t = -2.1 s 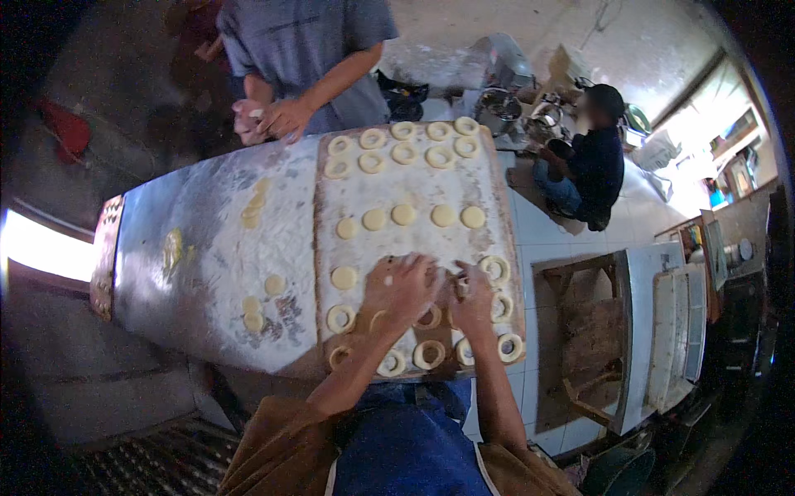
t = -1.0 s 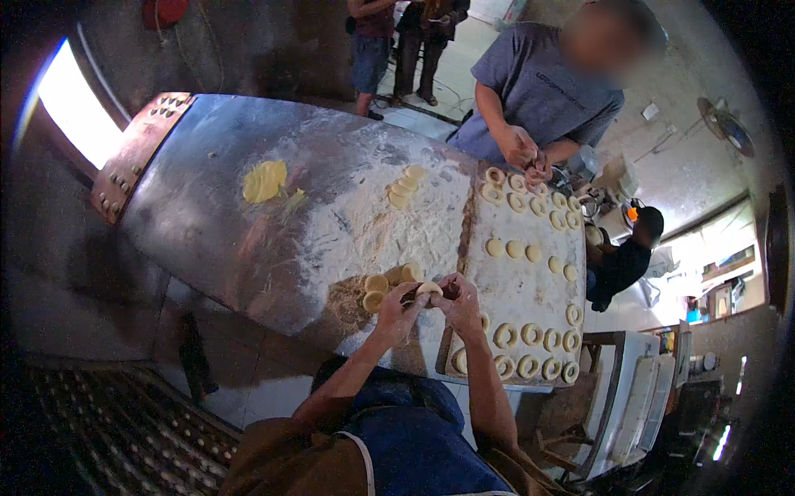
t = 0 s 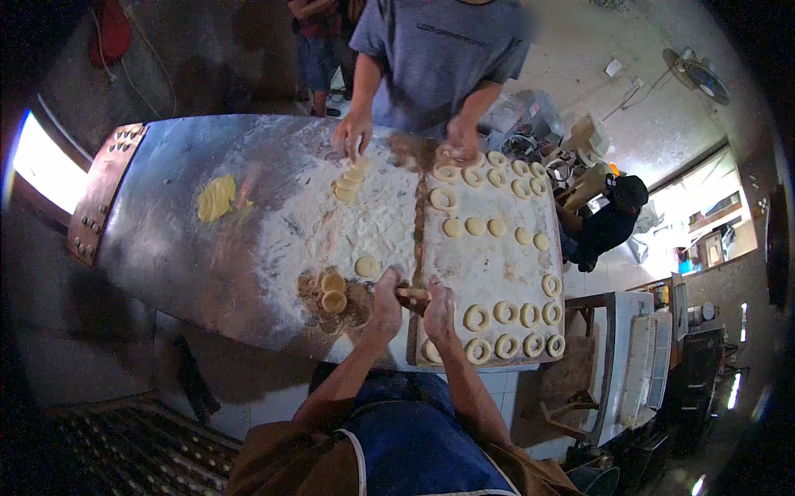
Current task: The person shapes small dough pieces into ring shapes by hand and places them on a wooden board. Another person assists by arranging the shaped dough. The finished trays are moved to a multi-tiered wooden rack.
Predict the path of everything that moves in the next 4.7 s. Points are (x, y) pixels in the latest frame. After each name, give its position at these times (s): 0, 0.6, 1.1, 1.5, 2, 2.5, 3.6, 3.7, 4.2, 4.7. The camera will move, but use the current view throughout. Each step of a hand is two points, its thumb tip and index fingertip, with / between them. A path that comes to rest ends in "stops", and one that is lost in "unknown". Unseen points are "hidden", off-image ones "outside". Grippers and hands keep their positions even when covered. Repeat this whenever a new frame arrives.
small dough piece: (414, 294) (488, 303) (528, 305) (536, 280) (529, 280) stops
small dough piece: (366, 265) (366, 265) (366, 265) (366, 265) (366, 265) (389, 277) (377, 292) (396, 298) (440, 299) (484, 301)
left hand: (388, 271)/(396, 279) (477, 279)/(478, 291) (516, 279)/(517, 295) (527, 268)/(522, 261) (462, 274)/(454, 262) (386, 282)/(375, 268) (358, 286)/(360, 277) (377, 284)/(377, 282) (427, 280)/(439, 283) (459, 283)/(463, 285)
right hand: (429, 275)/(416, 296) (492, 287)/(475, 303) (542, 295)/(520, 308) (539, 294)/(556, 275) (534, 317)/(541, 305) (419, 294)/(420, 278) (399, 275)/(397, 287) (416, 279)/(397, 293) (457, 280)/(437, 300) (498, 288)/(480, 300)

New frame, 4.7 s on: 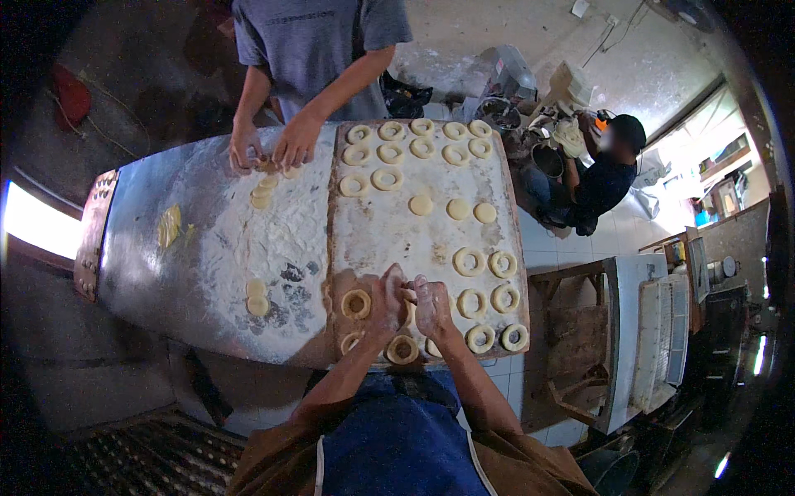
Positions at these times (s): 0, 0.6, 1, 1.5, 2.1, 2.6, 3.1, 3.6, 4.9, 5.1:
small dough piece: (407, 293) (439, 278) (435, 258) stops
small dough piece: (256, 289) (256, 289) (256, 289) (257, 293) (271, 294) (268, 303) (296, 305) (343, 294) (397, 265) (394, 262)
left hand: (384, 274)/(385, 276) (417, 253)/(422, 264) (425, 257)/(415, 245) (266, 295)/(256, 290) (268, 301)/(272, 290) (279, 302)/(274, 288) (289, 291)/(289, 281) (322, 270)/(337, 281) (386, 253)/(373, 248) (390, 264)/(377, 253)
right hand: (413, 277)/(407, 291) (443, 277)/(445, 274) (434, 295)/(450, 263) (416, 322)/(419, 304) (285, 302)/(285, 283) (273, 310)/(279, 273) (314, 281)/(303, 301) (349, 278)/(347, 298) (411, 289)/(430, 257) (399, 301)/(410, 271)

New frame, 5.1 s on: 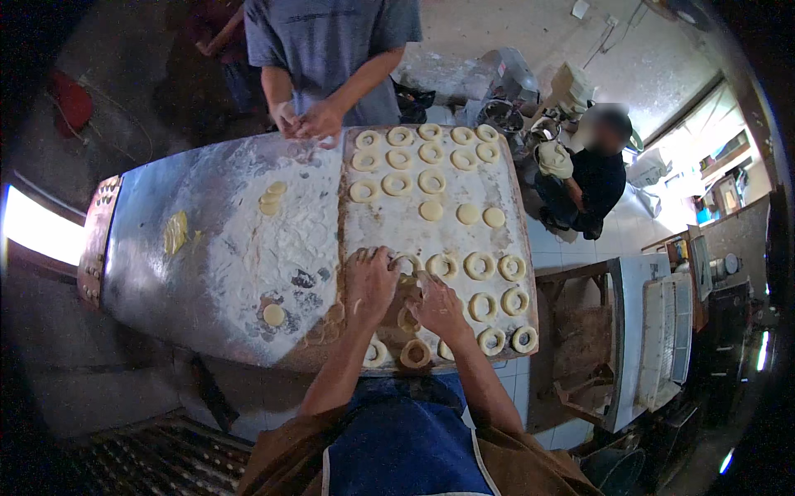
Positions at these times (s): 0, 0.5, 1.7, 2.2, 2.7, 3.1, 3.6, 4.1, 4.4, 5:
small dough piece: (273, 315) (280, 318) (303, 320) (333, 309) (370, 303) (375, 294) (370, 269) stops
small dough piece: (431, 211) (431, 211) (431, 211) (431, 211) (431, 211) (431, 211) (431, 211) (434, 206) (351, 247) (285, 301)
left hand: (400, 266)/(387, 255) (280, 319)/(272, 308) (289, 305)/(293, 299) (317, 285)/(327, 295) (349, 280)/(361, 289) (356, 270)/(368, 273) (347, 258)/(340, 252) (365, 265)/(356, 253) (319, 302)/(315, 298) (279, 306)/(282, 300)
right hand: (410, 303)/(421, 274) (367, 330)/(369, 314) (320, 300)/(312, 315) (338, 297)/(335, 312) (370, 288)/(367, 303) (379, 282)/(379, 293) (388, 271)/(398, 246) (436, 209)/(442, 199) (353, 255)/(356, 240) (289, 309)/(299, 290)

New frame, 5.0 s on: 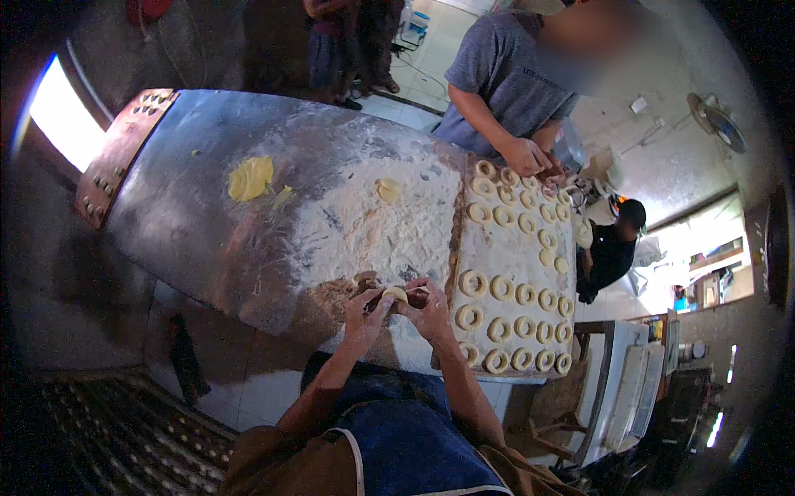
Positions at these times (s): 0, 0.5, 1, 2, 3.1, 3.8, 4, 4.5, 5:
small dough piece: (395, 294) (400, 309) (414, 306) (485, 305) (480, 252) stops
small dough piece: hidden hidden hidden hidden (416, 195) (421, 214) (414, 256) (399, 278) (400, 286)
left hand: (390, 298)/(389, 292) (392, 310)/(390, 291) (392, 282)/(397, 296) (464, 277)/(469, 288) (451, 248)/(446, 230) (394, 271)/(387, 264) (403, 262)/(398, 252) (393, 279)/(392, 254) (401, 276)/(399, 272)
right hand: (397, 304)/(410, 287) (412, 294)/(402, 295) (428, 288)/(410, 308) (483, 302)/(475, 302) (479, 274)/(494, 250) (421, 216)/(432, 212) (412, 264)/(427, 249) (405, 281)/(403, 258) (427, 264)/(412, 282)

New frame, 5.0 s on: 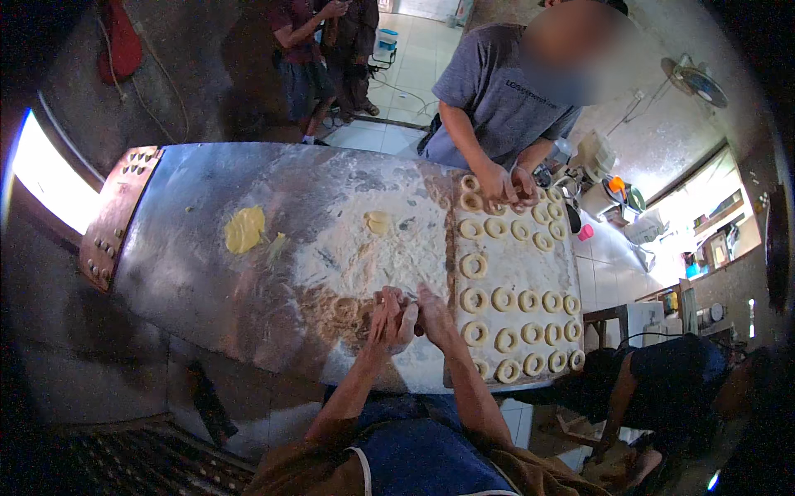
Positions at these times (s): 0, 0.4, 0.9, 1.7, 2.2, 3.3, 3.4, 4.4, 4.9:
small dough piece: (411, 312) (441, 306) (484, 314) (541, 306) (539, 272) stops
small dough piece: hidden hidden hidden (400, 222) (400, 222) (426, 298) (423, 299) (444, 317) (485, 330)
left hand: (412, 302)/(409, 298) (426, 287)/(435, 295) (470, 292)/(472, 295) (535, 281)/(533, 293) (503, 278)/(499, 268) (420, 301)/(421, 295) (417, 302)/(416, 292) (423, 302)/(428, 302) (477, 313)/(477, 309)
right hand: (435, 290)/(422, 308) (456, 295)/(443, 306) (496, 298)/(479, 315) (554, 296)/(539, 307) (542, 292)/(549, 274) (428, 304)/(435, 284) (427, 307)/(436, 281) (453, 299)/(432, 311) (493, 319)/(478, 324)

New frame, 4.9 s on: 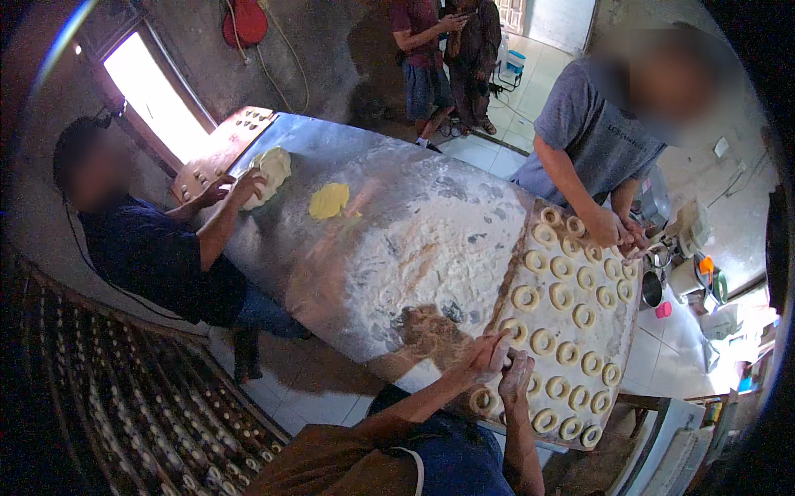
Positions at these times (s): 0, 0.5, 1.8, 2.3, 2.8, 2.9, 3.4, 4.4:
small dough piece: (508, 361) (566, 380) (628, 343) stops
left hand: (506, 340)/(509, 337) (558, 355)/(561, 364) (607, 326)/(606, 313) (567, 325)/(570, 305) (555, 328)/(558, 310) (556, 331)/(561, 313) (499, 365)/(497, 354) (372, 420)/(368, 412)
right hand: (519, 352)/(504, 352) (573, 378)/(560, 384) (619, 361)/(632, 355) (620, 399)/(630, 392) (609, 426)/(612, 421) (606, 426)/(607, 423) (620, 336)/(626, 325) (628, 294)/(634, 282)

